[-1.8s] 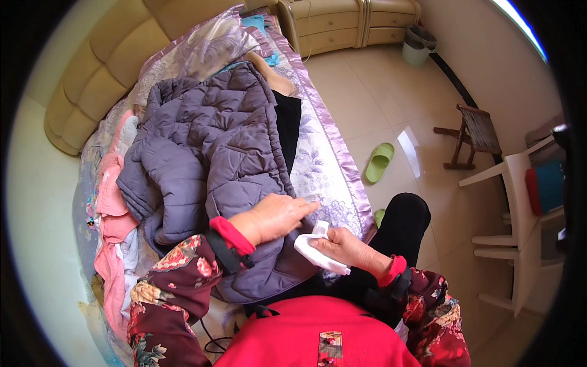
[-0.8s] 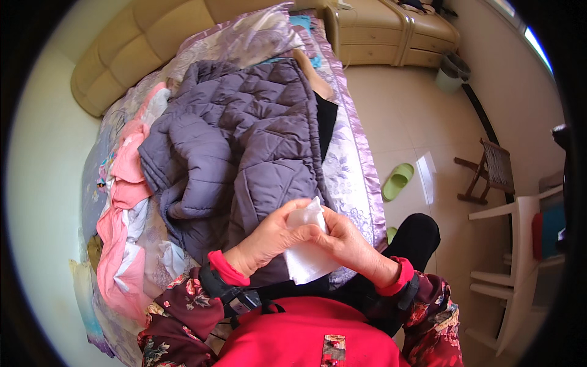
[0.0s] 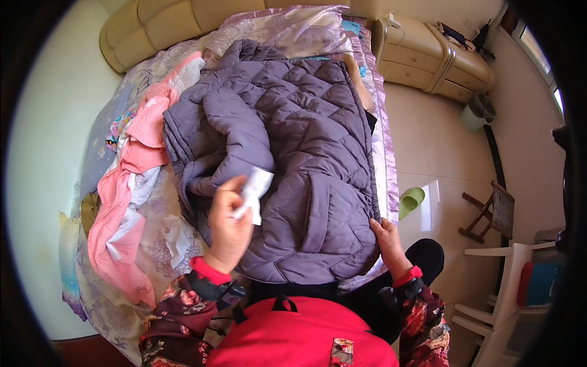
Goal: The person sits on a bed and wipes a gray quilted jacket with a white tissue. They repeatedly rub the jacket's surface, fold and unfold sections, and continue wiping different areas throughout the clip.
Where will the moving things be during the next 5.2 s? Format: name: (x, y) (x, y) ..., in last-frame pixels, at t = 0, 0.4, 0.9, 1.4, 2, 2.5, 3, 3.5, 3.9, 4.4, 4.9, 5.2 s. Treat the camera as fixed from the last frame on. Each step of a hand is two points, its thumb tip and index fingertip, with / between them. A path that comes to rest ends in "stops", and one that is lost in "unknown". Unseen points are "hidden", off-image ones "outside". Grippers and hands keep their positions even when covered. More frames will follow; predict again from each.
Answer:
gray quilted jacket: (284, 156) (283, 150) (278, 150) (280, 153) (278, 158) (278, 155) (278, 159) (274, 169) (267, 164) (266, 157) (265, 153) (260, 151)
white tissue: (254, 193) (293, 190) (282, 179) (282, 211) (280, 234) (265, 200) (214, 290) (220, 285) (214, 287) (201, 268) (185, 240) (221, 197)
left hand: (247, 203)/(241, 202) (305, 223)/(312, 188) (294, 211)/(301, 180) (296, 241)/(308, 216) (293, 272)/(305, 249) (278, 227)/(274, 194) (232, 305)/(214, 286) (235, 296)/(217, 277) (234, 299)/(216, 281) (232, 355)/(232, 356) (168, 240)/(172, 236) (211, 188)/(211, 186)
right hand: (371, 220)/(366, 221) (376, 219)/(371, 221) (366, 223)/(361, 225) (368, 223)/(364, 224) (364, 226)/(359, 227) (369, 219)/(366, 222) (368, 219)/(363, 218) (354, 228)/(350, 227) (349, 223)/(344, 223) (344, 227)/(339, 229) (346, 225)/(341, 226) (346, 199)/(342, 198)

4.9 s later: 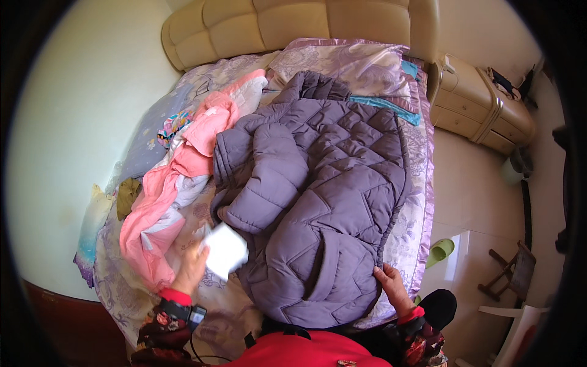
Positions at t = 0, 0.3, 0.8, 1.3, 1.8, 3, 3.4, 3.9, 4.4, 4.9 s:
gray quilted jacket: (316, 188) (313, 187) (326, 177) (324, 187) (320, 188) (322, 197) (325, 199) (324, 199) stops
white tissue: (224, 250) (268, 220) (244, 116) (280, 167) (293, 194) (292, 260) (299, 240) (292, 243) (303, 305) (283, 268)
left hand: (208, 246)/(212, 244) (260, 210)/(260, 207) (227, 104)/(224, 104) (268, 166)/(268, 152) (303, 209)/(308, 200) (298, 290)/(310, 268) (302, 275)/(316, 254) (297, 272)/(305, 247) (296, 326)/(308, 317) (243, 253)/(273, 250)
right hand: (375, 268)/(371, 269) (381, 245)/(378, 243) (414, 247)/(412, 241) (387, 280)/(378, 270) (398, 286)/(396, 275) (393, 288)/(390, 277) stops

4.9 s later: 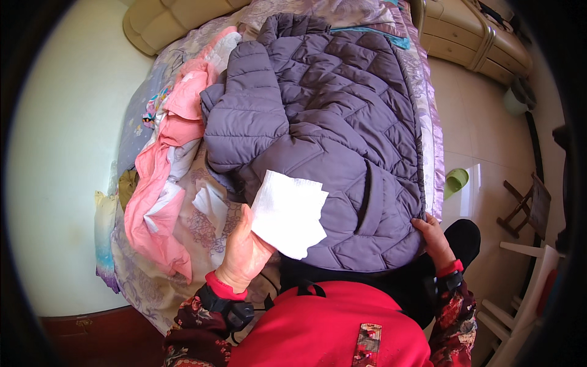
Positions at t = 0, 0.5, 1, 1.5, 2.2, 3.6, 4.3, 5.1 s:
gray quilted jacket: (319, 138) (319, 137) (327, 133) (331, 138) (333, 137) (338, 139) (344, 144) (349, 146)
white tissue: (289, 213) (265, 185) (320, 156) (339, 203) (346, 190) (379, 195) (353, 198) (423, 221)
left hand: (241, 204)/(275, 195) (241, 196)/(247, 181) (330, 194)/(335, 156) (339, 227)/(351, 206) (351, 213)/(354, 194) (381, 220)/(388, 193) (358, 217)/(357, 202) (355, 188)/(359, 201)
right hand: (412, 220)/(408, 211) (412, 219)/(407, 213) (409, 219)/(404, 215) (403, 225)/(399, 218) (404, 227)/(401, 219) (404, 232)/(399, 226) (420, 222)/(420, 217) (423, 223)/(418, 217)

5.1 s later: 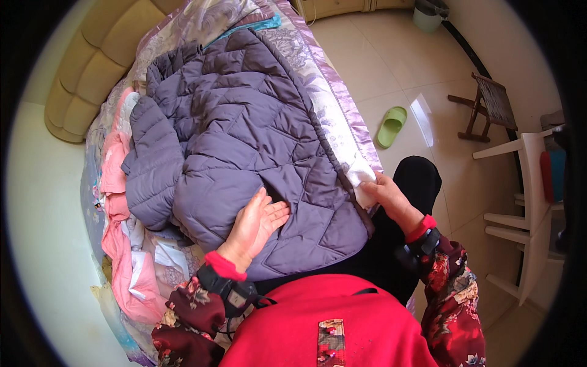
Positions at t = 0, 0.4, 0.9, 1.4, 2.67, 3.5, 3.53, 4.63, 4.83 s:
gray quilted jacket: (240, 154) (243, 151) (246, 149) (238, 152) (185, 174) (192, 160) (196, 158) (231, 145) (234, 146)
white tissue: (361, 182) (350, 188) (361, 186) (363, 183) (202, 232) (165, 252) (164, 252) (246, 226) (203, 214)
left hand: (263, 190)/(281, 197) (281, 168)/(297, 171) (280, 181)/(295, 175) (285, 190)/(290, 181) (189, 243)/(205, 231) (160, 262)/(165, 250) (159, 262)/(164, 250) (248, 248)/(250, 228) (220, 239)/(211, 211)
right hand: (361, 185)/(355, 180) (349, 196)/(344, 192) (357, 194)/(351, 190) (362, 195)/(356, 193) (250, 233)/(236, 203) (310, 170)/(293, 168) (318, 169)/(300, 168) (321, 206)/(310, 195) (320, 205)/(308, 195)

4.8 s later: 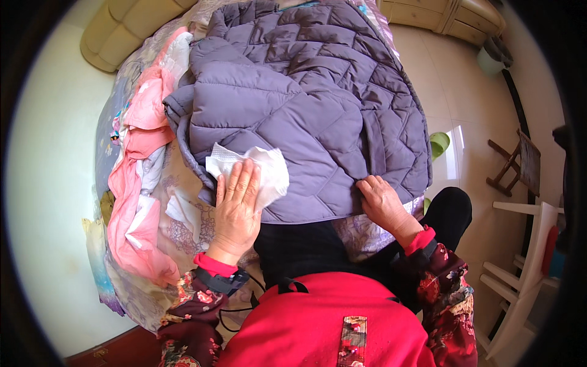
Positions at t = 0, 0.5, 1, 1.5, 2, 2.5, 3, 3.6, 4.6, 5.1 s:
gray quilted jacket: (298, 112) (300, 112) (301, 115) (301, 115) (276, 114) (271, 117) (268, 115) (264, 112) (264, 121) (253, 125)
white tissue: (249, 172) (325, 226) (338, 265) (361, 231) (365, 223) (368, 223) (374, 219) (383, 220) stops
left hand: (260, 205)/(262, 171) (316, 248)/(331, 235) (322, 257)/(340, 247) (229, 217)/(243, 219) (198, 203)/(195, 182) (178, 205)/(199, 177) (217, 217)/(213, 200) (188, 186)/(179, 172) (203, 227)/(205, 219) (156, 211)/(165, 201)
right hand: (367, 200)/(360, 187) (368, 201)/(364, 189) (328, 268)/(316, 229) (366, 216)/(357, 216) (369, 205)/(363, 210) (371, 204)/(362, 209) (378, 202)/(370, 207) (388, 203)/(382, 209) stops

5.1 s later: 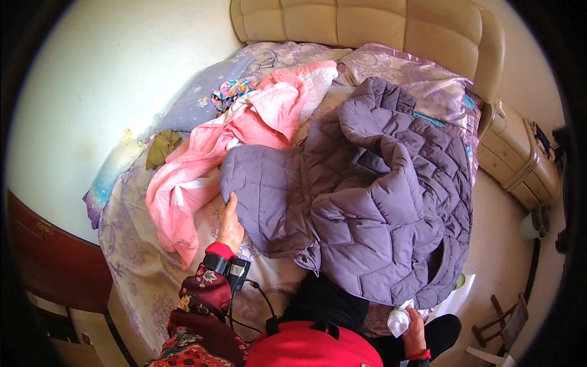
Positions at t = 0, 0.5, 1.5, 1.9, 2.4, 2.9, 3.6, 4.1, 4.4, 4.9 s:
gray quilted jacket: (369, 195) (365, 192) (405, 194) (421, 204) (420, 208) (399, 205) (398, 204) (408, 207) (427, 215) (428, 223)
white tissue: (399, 319) (399, 320) (388, 327) (384, 326) (385, 322) (381, 322) (410, 340) (425, 304) (432, 319) (437, 327)
left hand: (232, 193)/(239, 191) (216, 173)/(233, 166) (357, 133)/(341, 148) (382, 152)/(386, 139) (372, 244)/(405, 240) (295, 179)/(307, 170) (274, 170)/(284, 148) (397, 301)/(392, 292) (431, 288)/(421, 299) (432, 269)/(431, 271)
right hand: (409, 308)/(402, 308) (409, 308)/(402, 308) (394, 315)/(387, 321) (389, 312)/(382, 321) (390, 310)/(382, 313) (387, 307)/(379, 310) (417, 326)/(411, 322) (432, 299)/(432, 298) (438, 318)/(434, 315) (448, 320)/(444, 312)

